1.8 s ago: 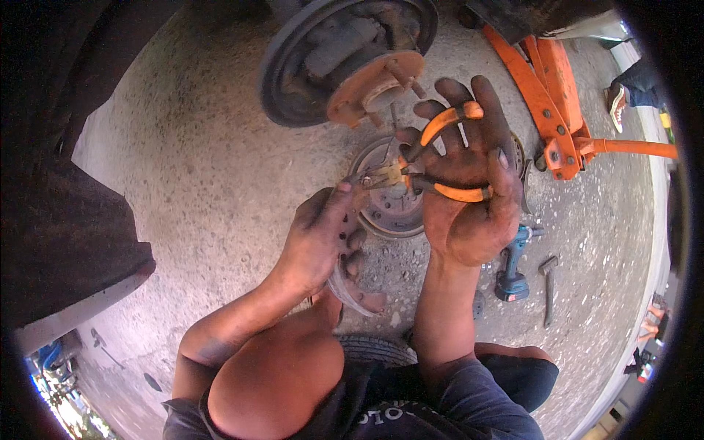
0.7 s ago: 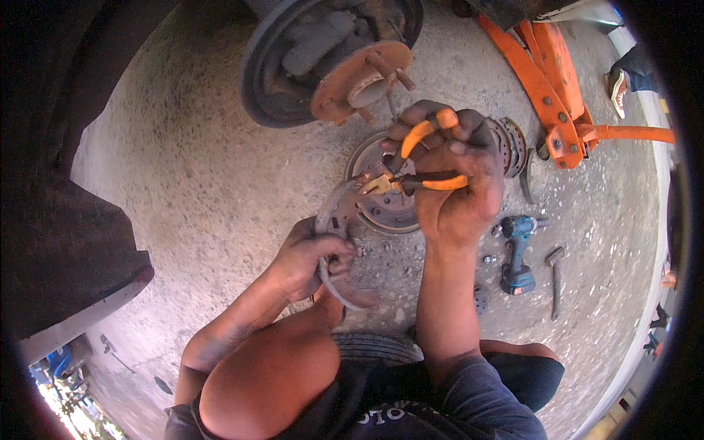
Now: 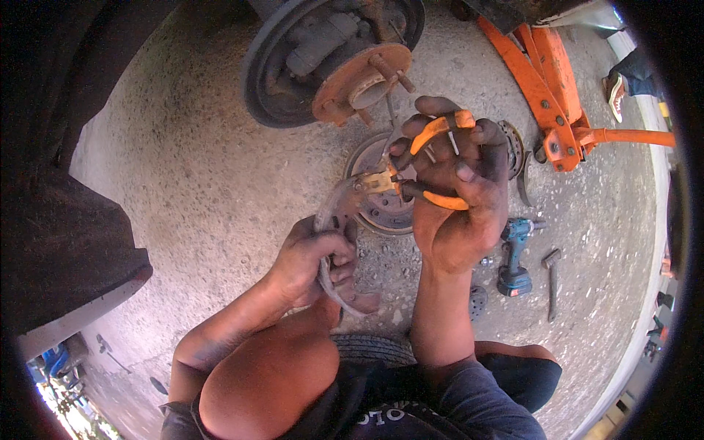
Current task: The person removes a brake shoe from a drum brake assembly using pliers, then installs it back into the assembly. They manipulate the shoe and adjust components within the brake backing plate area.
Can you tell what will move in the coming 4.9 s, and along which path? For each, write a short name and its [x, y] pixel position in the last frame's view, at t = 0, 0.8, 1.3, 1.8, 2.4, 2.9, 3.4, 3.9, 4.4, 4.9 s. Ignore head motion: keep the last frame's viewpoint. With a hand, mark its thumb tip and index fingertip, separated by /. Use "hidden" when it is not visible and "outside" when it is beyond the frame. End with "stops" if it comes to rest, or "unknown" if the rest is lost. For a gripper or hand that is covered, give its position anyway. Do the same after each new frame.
orange-handled pliers: [409, 173] [394, 170] [409, 167] [402, 172] [394, 177] [426, 161] [416, 174] [415, 171] [404, 178] [436, 166]
left hand: [346, 246]/[352, 236] [342, 244]/[346, 235] [341, 252]/[348, 237] [349, 255]/[349, 244] [359, 254]/[359, 242] [353, 257]/[356, 241] [357, 252]/[354, 242] [360, 251]/[358, 241] [360, 252]/[358, 241] [353, 255]/[354, 241]
right hand: [475, 172]/[466, 105] [443, 106]/[415, 104] [465, 157]/[464, 109] [456, 137]/[442, 84] [445, 116]/[418, 100] [466, 137]/[474, 105] [458, 173]/[473, 112] [459, 149]/[467, 94] [458, 119]/[425, 97] [470, 126]/[476, 109]

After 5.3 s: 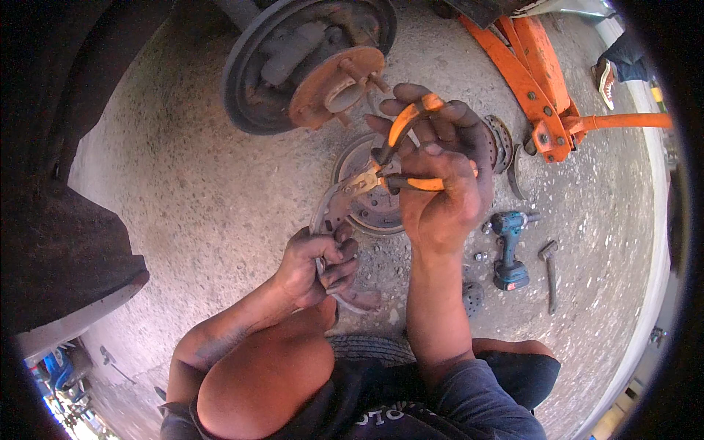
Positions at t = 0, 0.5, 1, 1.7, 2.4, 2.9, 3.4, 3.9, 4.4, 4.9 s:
orange-handled pliers: [394, 167] [397, 164] [413, 171] [384, 170] [361, 164] [366, 169] [460, 180] [397, 189] [390, 176] [443, 141]
right hand: [438, 156]/[438, 100] [442, 158]/[459, 104] [448, 169]/[479, 165] [430, 165]/[442, 104] [394, 107]/[371, 78] [383, 87]/[374, 92] [493, 129]/[484, 126] [379, 176]/[385, 163] [348, 189]/[370, 162] [433, 149]/[445, 130]

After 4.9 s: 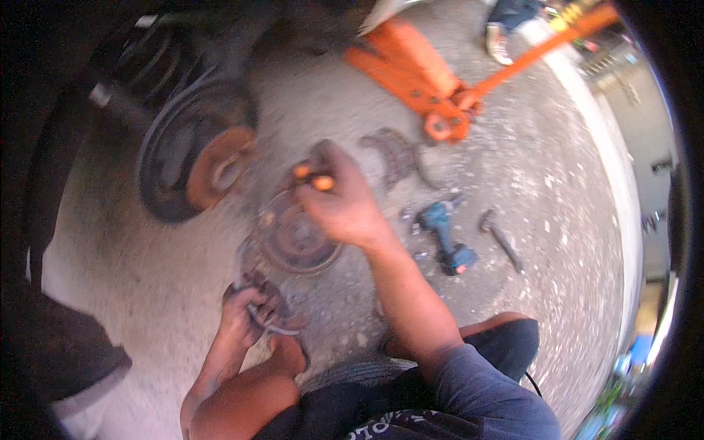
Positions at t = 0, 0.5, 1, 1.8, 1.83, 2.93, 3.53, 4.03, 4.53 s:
orange-handled pliers: [311, 179] [473, 301] [460, 276] [309, 229] [305, 232] [298, 197] [320, 182] [307, 188] [318, 200]
curved brake shoe with grey lining: [253, 295] [227, 272] [270, 229] [269, 261] [265, 261] [269, 255] [281, 264] [301, 259] [305, 264]
left hand: [261, 294]/[259, 281] [248, 272]/[241, 260] [287, 236]/[283, 226] [271, 256]/[276, 251] [267, 256]/[272, 251] [267, 240]/[270, 232] [268, 231]/[286, 224] [295, 241]/[295, 230] [301, 255]/[304, 247]
right hand: [303, 190]/[311, 169] [466, 316]/[476, 283] [460, 293]/[467, 263] [298, 194]/[301, 200] [292, 192]/[295, 199] [280, 202]/[291, 201] [320, 184]/[328, 178] [316, 174]/[305, 151] [345, 177]/[329, 142]

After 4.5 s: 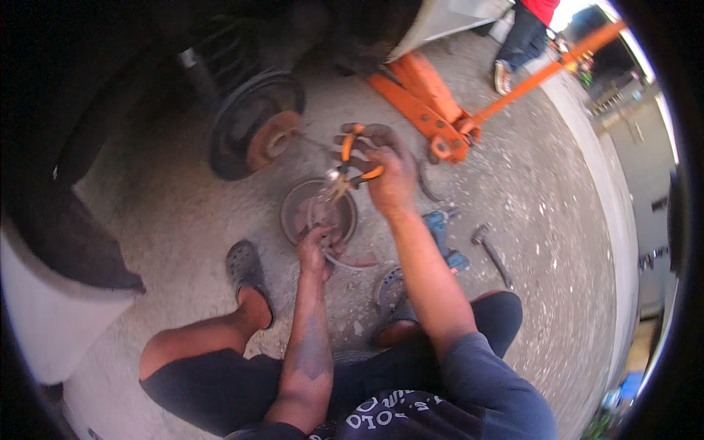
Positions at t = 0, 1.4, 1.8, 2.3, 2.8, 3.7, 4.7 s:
orange-handled pliers: [350, 168] [315, 164] [316, 165] [321, 170] [369, 164] hidden [361, 259]
curved brake shoe with grey lining: [322, 236] [300, 242] [303, 242] [306, 245] [285, 234] [273, 218] [235, 171]
left hand: [321, 227]/[323, 223] [301, 227]/[302, 227] [305, 227]/[306, 228] [308, 227]/[309, 232] [286, 226]/[284, 224] [262, 212]/[267, 215] [226, 174]/[217, 171]
right hand: [372, 152]/[362, 130] [333, 151]/[322, 119] [329, 152]/[318, 116] [328, 144]/[323, 125] [359, 162]/[358, 154] [301, 212]/[300, 209] [264, 171]/[264, 161]

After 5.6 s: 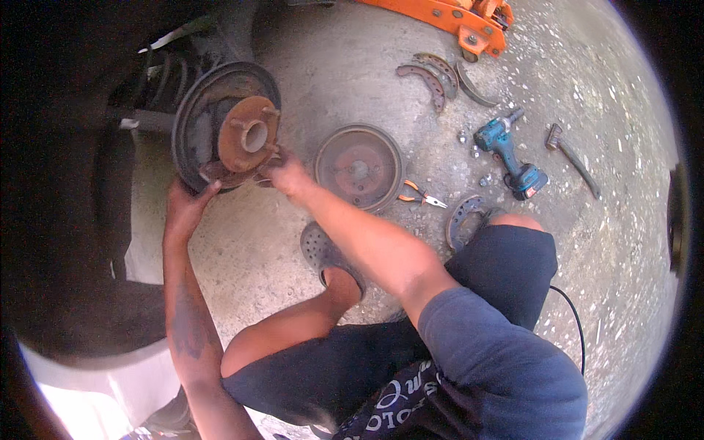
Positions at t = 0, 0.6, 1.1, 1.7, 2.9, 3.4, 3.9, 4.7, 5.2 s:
curved brake shoe with grey lining: [228, 176] [222, 184] [222, 181] [218, 182] [229, 189] [231, 187] [235, 185] [241, 171] [240, 172]
left hand: [219, 185]/[205, 169] [219, 192]/[202, 184] [219, 187]/[203, 183] [220, 188]/[203, 181] [226, 196]/[208, 193] [228, 196]/[212, 190] [233, 191]/[206, 189] [239, 187]/[219, 183] [240, 191]/[226, 197]
right hand: [258, 166]/[266, 147] [357, 175]/[365, 168] [369, 182]/[373, 175] [305, 207]/[307, 204] [320, 217]/[316, 206] [279, 205]/[280, 200] [246, 208]/[244, 205] [244, 204]/[242, 203] [245, 201]/[244, 199]

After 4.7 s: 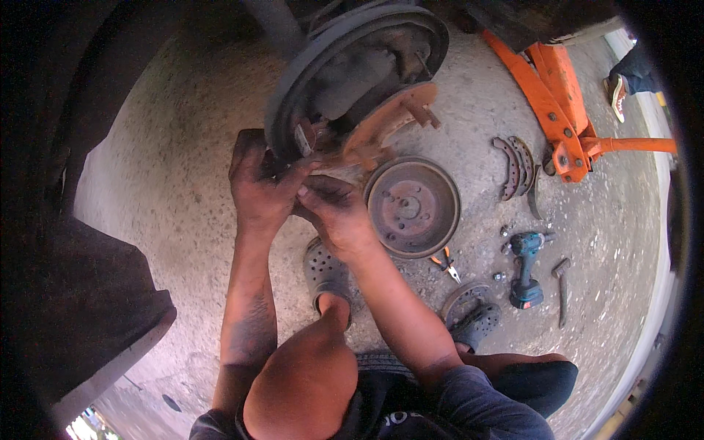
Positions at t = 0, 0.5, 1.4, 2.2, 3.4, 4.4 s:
left hand: [304, 162]/[282, 140] [302, 169]/[280, 166] [290, 170]/[281, 169] [286, 125]/[293, 114] [295, 123]/[299, 119] [284, 130]/[283, 115]
right hand: [299, 190]/[292, 184] [302, 185]/[296, 179] [350, 158]/[344, 148] [339, 158]/[339, 143] [342, 160]/[339, 151] [328, 175]/[332, 155]

